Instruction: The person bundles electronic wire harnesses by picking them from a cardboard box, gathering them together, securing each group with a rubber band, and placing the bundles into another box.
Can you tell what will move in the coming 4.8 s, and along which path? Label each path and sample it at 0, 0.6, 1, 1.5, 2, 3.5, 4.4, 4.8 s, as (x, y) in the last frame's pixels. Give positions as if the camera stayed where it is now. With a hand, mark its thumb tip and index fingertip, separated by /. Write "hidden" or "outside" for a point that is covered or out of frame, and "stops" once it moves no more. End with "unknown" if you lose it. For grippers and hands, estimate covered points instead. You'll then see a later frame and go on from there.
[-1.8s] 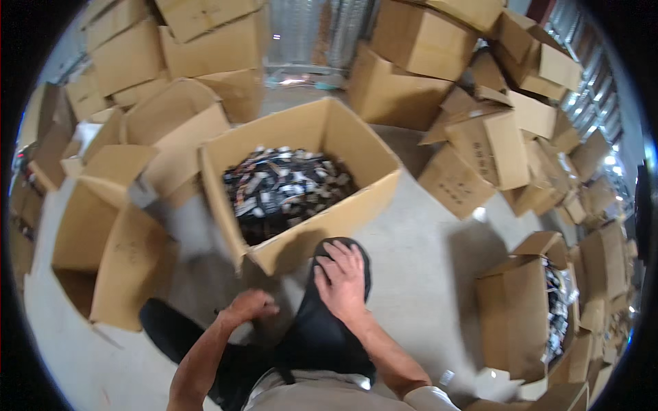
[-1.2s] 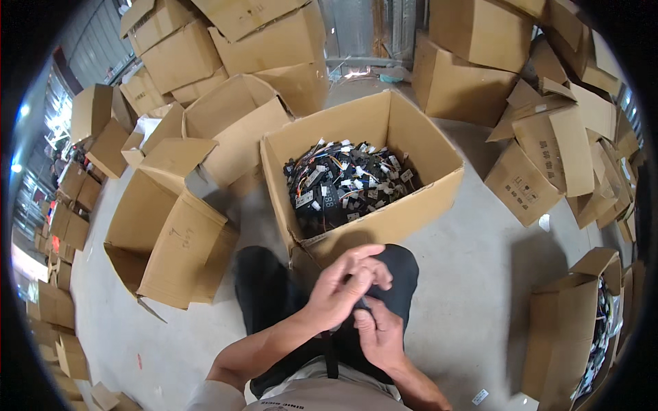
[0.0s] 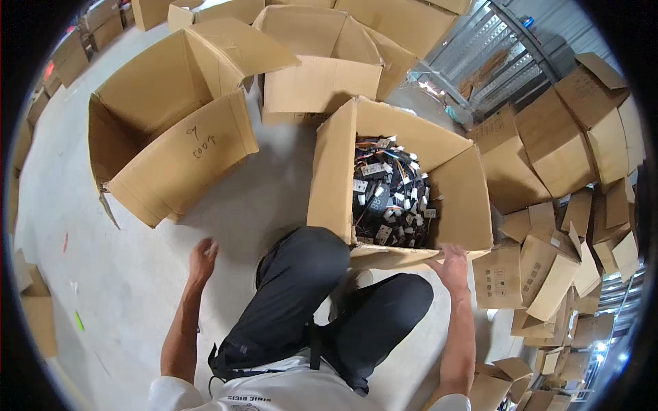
cardboard box of wire harnesses: (396, 185) (412, 188) (415, 214) (420, 220) (417, 217) (415, 188) stops
large empty cardboard box with handwriting: (173, 128) (173, 128) (173, 128) (151, 135) (121, 179) (124, 168) stops
open cardboard box with torn tape: (317, 64) (317, 64) (317, 64) (317, 64) (317, 64) (302, 63) (250, 56) (250, 56)
white foam box of rubber bands: hidden (383, 120) (383, 120) (383, 120) (383, 120) (383, 120) (391, 119) (325, 127)
left hand: (215, 244)/(211, 239) (350, 195)/(344, 195) (377, 162)/(372, 154) (149, 178)/(141, 160) (131, 234)/(116, 204) (301, 70)/(298, 62) (371, 135)/(372, 132) (287, 148)/(287, 147)
right hand: (428, 262)/(440, 247) (461, 267)/(470, 260) (428, 302)/(441, 307) (434, 303)/(445, 306) (428, 301)/(442, 295) (417, 276)/(420, 274) (419, 279)/(422, 266) (419, 279)/(423, 268)

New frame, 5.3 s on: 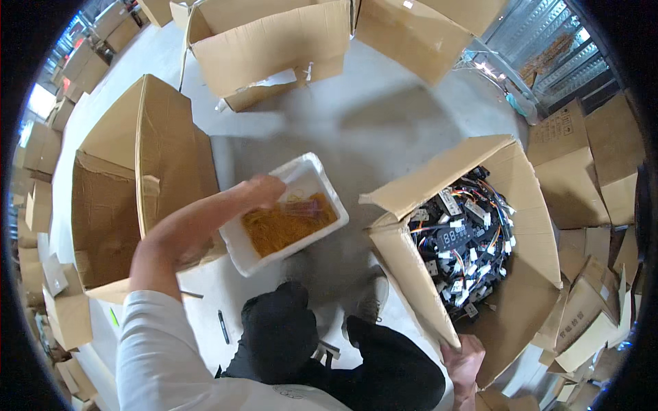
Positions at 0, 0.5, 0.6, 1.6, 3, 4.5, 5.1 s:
cardboard box of wire harnesses: (468, 252) (468, 252) (466, 253) (458, 245) (473, 259) (470, 266) (470, 266)
large empty cardboard box with handwriting: (142, 185) (142, 185) (142, 185) (142, 185) (142, 185) (142, 185) (161, 195)
white foam box of rubber bands: (285, 215) (283, 217) (283, 217) (283, 217) (325, 156) (433, 401) (412, 404)
left hand: (269, 211)/(269, 205) (287, 224)/(288, 210) (285, 224)/(283, 212) unknown
right hand: (444, 343)/(454, 341) (443, 339)/(456, 339) (441, 339)/(455, 338) (437, 335)/(454, 337) (437, 332)/(455, 330) outside (457, 388)/(464, 389)

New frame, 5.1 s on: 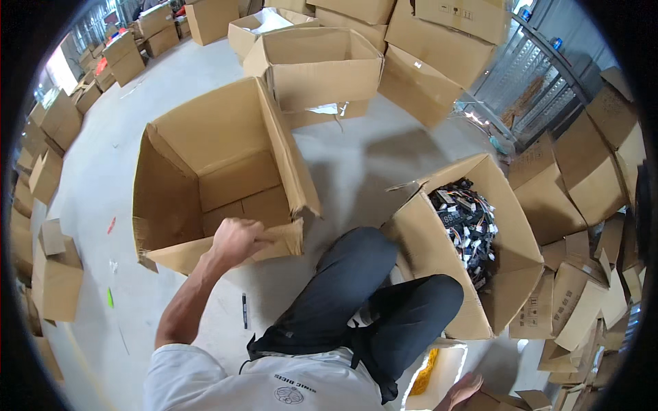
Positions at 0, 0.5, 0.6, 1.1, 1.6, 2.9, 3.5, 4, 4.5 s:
large empty cardboard box with handwriting: (221, 175) (198, 168) (188, 170) (195, 190) (219, 223) (211, 198) stops
yellow rubber band: hidden hidden hidden hidden hidden hidden (435, 334) (504, 315) hidden
left hand: (264, 248)/(247, 238) (190, 232)/(176, 203) (205, 225)/(179, 191) (225, 268)/(226, 262) (257, 311)/(249, 308) (234, 204)/(233, 203) (428, 325)/(440, 318) (485, 304)/(487, 308) (488, 275)/(485, 280)
right hand: (470, 371)/(476, 372) (478, 320)/(486, 311) (473, 309)/(480, 298) (465, 311)/(467, 303) (280, 310)/(276, 291) (277, 301)/(288, 263) (435, 357)/(426, 351) (514, 308)/(525, 296) (515, 221)/(522, 213)

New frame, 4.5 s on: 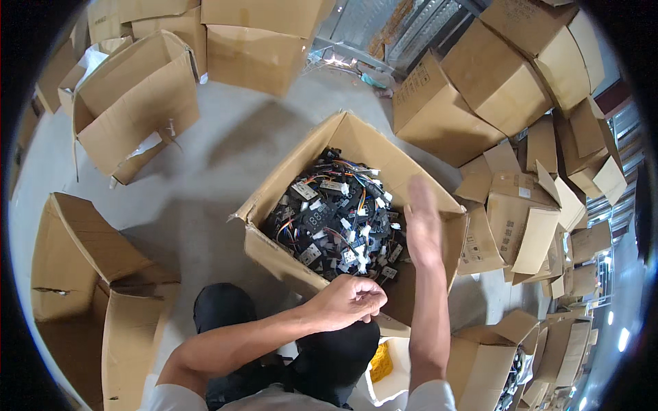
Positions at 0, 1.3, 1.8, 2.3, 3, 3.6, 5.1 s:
yellow rubber band: hidden (426, 204) (433, 259) (435, 271) (433, 270) (429, 270) (392, 278)
wire harness modules with white circuit boards: hidden (363, 200) (345, 225) (336, 236) (333, 238) (331, 240) (333, 262)
left hand: (383, 303)/(383, 303) (356, 254)/(355, 252) (336, 236)/(340, 217) (296, 233)/(323, 218) (293, 234)/(323, 220) (293, 240)/(321, 227) (324, 258)/(324, 244)
right hand: (404, 216)/(417, 183) (406, 198)/(403, 191) (423, 238)/(416, 226) (424, 252)/(415, 238) (424, 254)/(412, 240) (418, 254)/(405, 242) (376, 260)/(368, 245)

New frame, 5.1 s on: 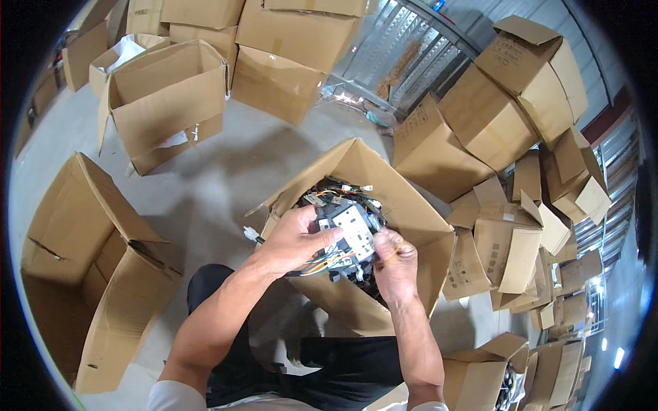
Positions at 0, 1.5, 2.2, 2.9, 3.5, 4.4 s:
yellow rubber band: (392, 253) (372, 262) (368, 262) stops
wire harness modules with white circuit boards: (345, 236) (332, 239) stops
left hand: (340, 230)/(339, 222) (331, 218)/(334, 209) (329, 221)/(330, 213) stops
right hand: (380, 235)/(373, 227) (350, 252)/(351, 250) (347, 252)/(344, 255) stops

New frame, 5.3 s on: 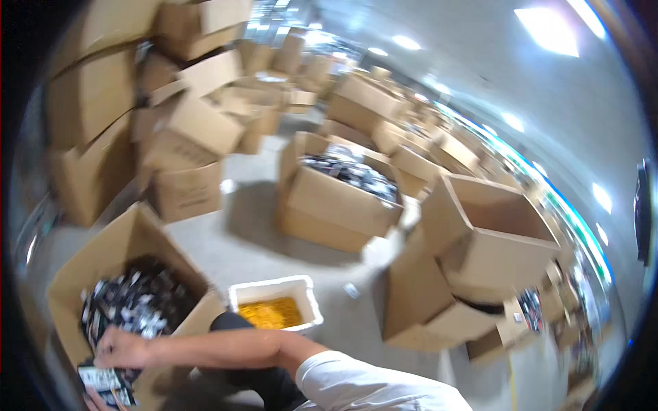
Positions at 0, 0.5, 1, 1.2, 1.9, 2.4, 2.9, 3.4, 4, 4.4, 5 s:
wire harness modules with white circuit boards: (106, 383) (132, 350) (155, 283) (139, 297) (157, 310) hidden hidden hidden hidden hidden hidden
left hand: (88, 387)/(82, 382) (119, 368)/(117, 353) unknown
right hand: (102, 364)/(112, 365) (154, 362)/(154, 360) (168, 304)/(165, 300) (160, 309)/(155, 312) (172, 325)/(165, 322) (179, 324)/(175, 313) (194, 320)/(191, 307) (200, 313)/(198, 303) (199, 312)/(199, 309) stops

